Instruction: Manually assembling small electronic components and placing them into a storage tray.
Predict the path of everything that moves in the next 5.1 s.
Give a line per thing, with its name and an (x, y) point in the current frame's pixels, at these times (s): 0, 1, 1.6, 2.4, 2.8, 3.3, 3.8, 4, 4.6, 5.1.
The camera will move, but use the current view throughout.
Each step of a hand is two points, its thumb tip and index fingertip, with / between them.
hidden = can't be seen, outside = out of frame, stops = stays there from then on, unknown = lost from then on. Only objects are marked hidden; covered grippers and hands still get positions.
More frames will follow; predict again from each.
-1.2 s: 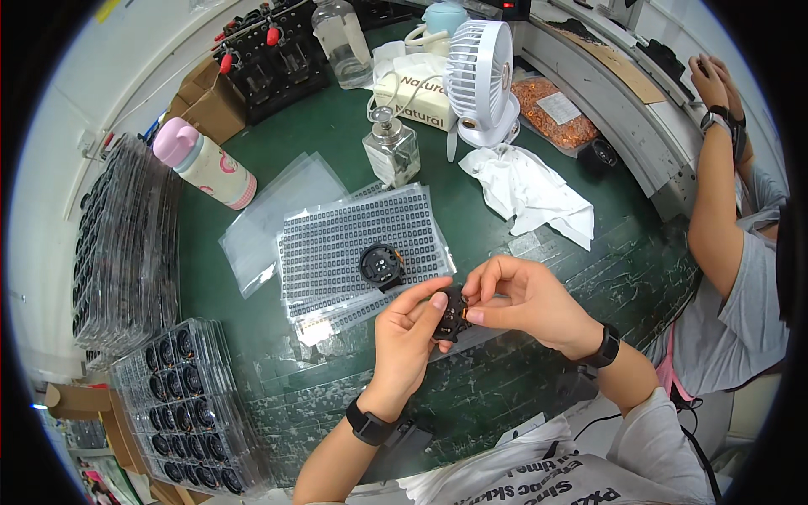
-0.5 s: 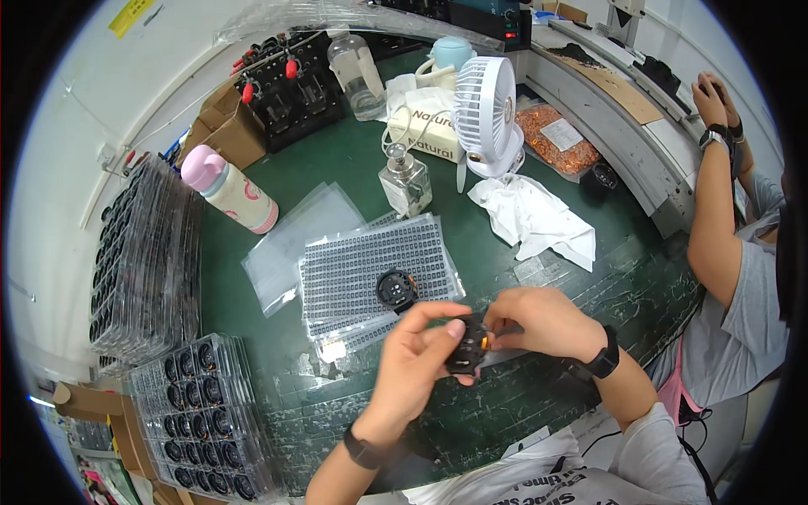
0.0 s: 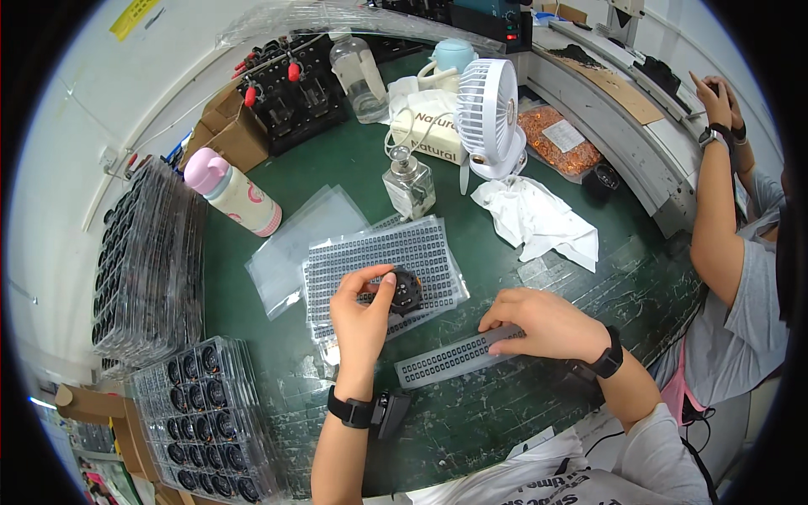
clear strip of small black stickers: (458, 357) (470, 355) (461, 353) (492, 344) (487, 346) (485, 351) (486, 355) (483, 358) hidden hidden
round black watch case: hidden hidden hidden hidden hidden hidden hidden hidden (643, 296) (593, 310)
left hand: (390, 279)/(387, 271) (448, 379)/(438, 346) (431, 361)/(429, 336) (455, 369)/(463, 333) (451, 369)/(454, 337) (451, 365)/(454, 334) (452, 367)/(460, 332) (449, 369)/(460, 333) (583, 328)/(609, 293) (578, 301)/(581, 292)
right hand: (498, 350)/(492, 330) (504, 340)/(499, 324) (489, 342)/(485, 324) (474, 343)/(475, 325) (472, 345)/(477, 324) (471, 333)/(474, 321) (467, 331)/(471, 322) (465, 330)/(467, 321) (479, 335)/(475, 323) (459, 304)/(457, 294)

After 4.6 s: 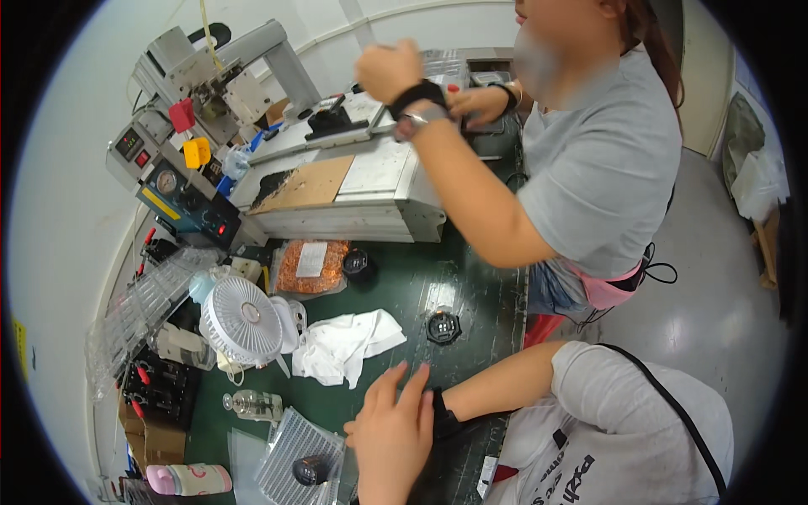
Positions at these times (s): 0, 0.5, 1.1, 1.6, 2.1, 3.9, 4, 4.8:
round black watch case: (442, 327) (433, 361) (410, 371) (348, 486) (347, 473) stops
left hand: (417, 400)/(407, 364) (421, 364)/(420, 352) (396, 357)/(390, 350) (330, 476)/(318, 472) (336, 466)/(338, 458) (340, 463)/(345, 452) stops
right hand: (385, 448)/(375, 444) (363, 435)/(356, 431) (358, 442)/(353, 439) (368, 452)/(365, 448) (346, 449)/(346, 447) (357, 459)/(352, 456) (357, 460)/(352, 456) (363, 463)/(352, 442)

